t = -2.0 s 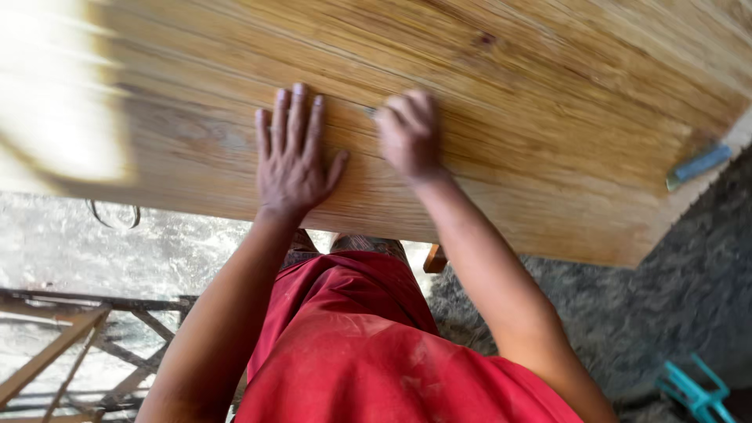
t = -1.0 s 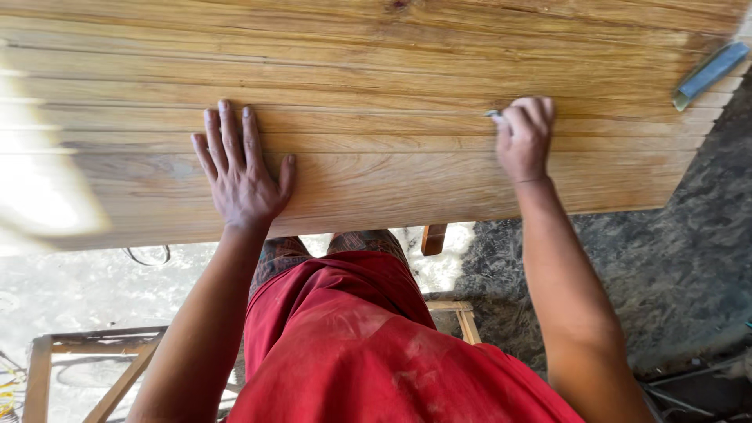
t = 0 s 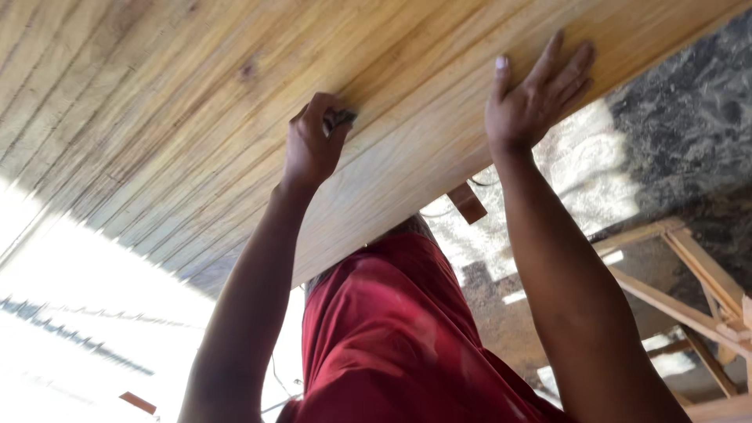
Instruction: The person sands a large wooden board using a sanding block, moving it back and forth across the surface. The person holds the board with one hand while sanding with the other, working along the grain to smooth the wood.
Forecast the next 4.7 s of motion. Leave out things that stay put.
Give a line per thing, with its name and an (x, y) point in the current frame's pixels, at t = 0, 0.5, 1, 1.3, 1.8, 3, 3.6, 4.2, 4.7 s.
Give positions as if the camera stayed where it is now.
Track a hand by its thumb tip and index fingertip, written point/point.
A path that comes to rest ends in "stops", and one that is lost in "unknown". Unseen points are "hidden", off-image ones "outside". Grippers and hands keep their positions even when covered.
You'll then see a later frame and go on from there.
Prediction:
small folded dark sandpaper: (341, 118) (328, 145) (317, 152) (312, 159) (250, 193) (324, 147) (328, 145) (335, 148) (360, 132)
left hand: (346, 125)/(338, 109) (329, 147)/(328, 131) (311, 155)/(304, 156) (310, 158)/(309, 157) (249, 201)/(250, 195) (322, 158)/(323, 160) (332, 143)/(327, 144) (334, 150)/(335, 148) (363, 131)/(364, 136)

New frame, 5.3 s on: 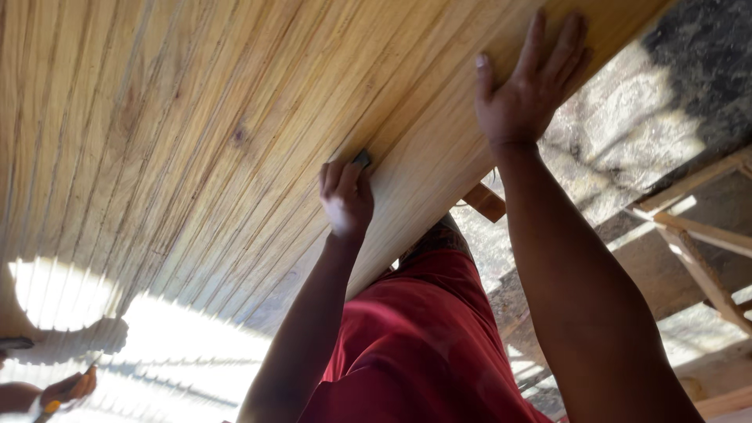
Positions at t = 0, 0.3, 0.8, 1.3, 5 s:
small folded dark sandpaper: (361, 160) (469, 19) (430, 76) (436, 77) (433, 97)
left hand: (370, 155)/(370, 159) (451, 36)/(455, 35) (421, 87)/(427, 79) (406, 140)/(350, 139) unknown
right hand: (483, 57)/(544, 13) (484, 59)/(544, 14) (488, 57)/(552, 13) (489, 70)/(550, 16) (428, 83)/(426, 84)

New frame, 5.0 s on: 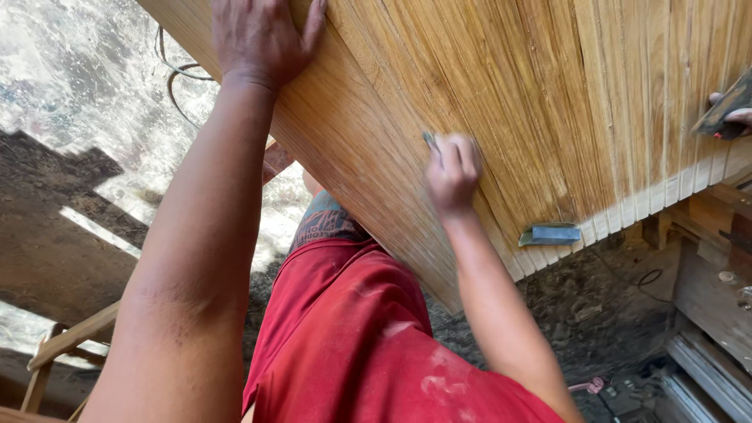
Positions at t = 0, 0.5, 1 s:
small folded dark sandpaper: (431, 142) (463, 175) (468, 178)
right hand: (437, 135)/(439, 134) (467, 173)/(469, 173) (471, 180)/(473, 179)

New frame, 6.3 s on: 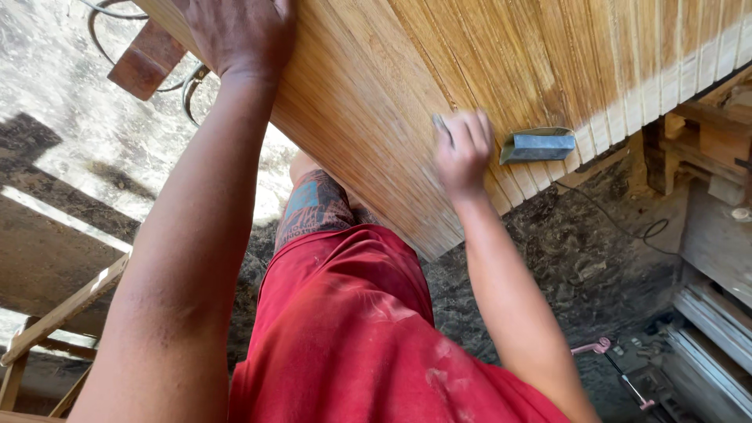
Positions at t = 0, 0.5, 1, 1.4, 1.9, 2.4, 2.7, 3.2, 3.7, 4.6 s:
small folded dark sandpaper: (441, 126) (431, 117) (458, 158) (450, 164) (436, 185) (231, 189) (218, 143) (216, 120) (195, 118) (204, 114)
black electrical plug with cord: hidden hidden hidden (270, 9) (270, 9) (270, 9) (270, 9) (272, 11) (241, 68) (261, 22)
right hand: (439, 121)/(444, 125) (438, 120)/(439, 123) (459, 157)/(465, 163) (444, 158)/(451, 164) (423, 173)/(432, 179) (197, 158)/(209, 162) (226, 65)/(230, 56) (245, 31)/(243, 19) (220, 78)/(220, 76) (250, 32)/(253, 27)

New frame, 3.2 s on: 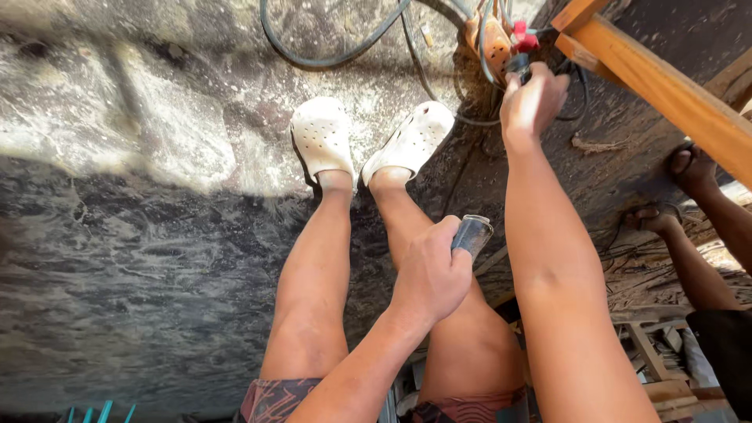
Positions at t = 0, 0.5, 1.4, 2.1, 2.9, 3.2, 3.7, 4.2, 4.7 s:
small folded dark sandpaper: (471, 237) (477, 228) (483, 227) (492, 221) (503, 224) (499, 218) (459, 381) outside outside
black electrical plug with cord: (518, 67) (448, 87) (514, 74) (511, 71) (507, 73) (523, 112) (570, 228) hidden hidden
left hand: (453, 245)/(451, 245) (464, 236)/(479, 230) (474, 231)/(480, 230) (481, 225)/(487, 225) (492, 222)/(499, 219) (486, 218)/(492, 213) (460, 385)/(458, 362) outside outside
right hand: (512, 76)/(530, 68) (458, 108)/(454, 97) (516, 86)/(522, 86) (510, 78)/(518, 76) (511, 81)/(513, 80) (508, 73)/(514, 62) (502, 285)/(472, 293) outside outside

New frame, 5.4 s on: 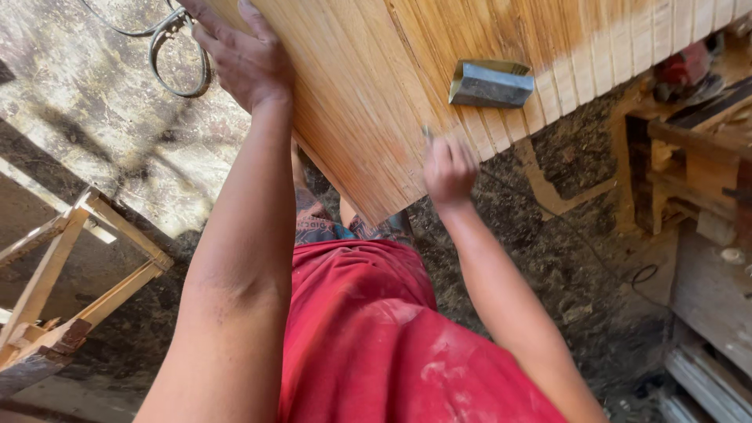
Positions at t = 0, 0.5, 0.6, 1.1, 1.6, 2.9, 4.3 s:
small folded dark sandpaper: (429, 135) (420, 118) (401, 95) (382, 59) (377, 51) (357, 14) (408, 106)
left hand: (245, 5)/outside (247, 6)/(201, 10) (244, 6)/(194, 5) (245, 11)/(202, 11) (245, 10)/outside (239, 6)/outside outside
right hand: (425, 136)/(433, 148) (425, 133)/(423, 136) (411, 108)/(413, 118) (393, 76)/(391, 84) (383, 66)/(386, 76) (364, 23)/(364, 34) (410, 103)/(414, 114)

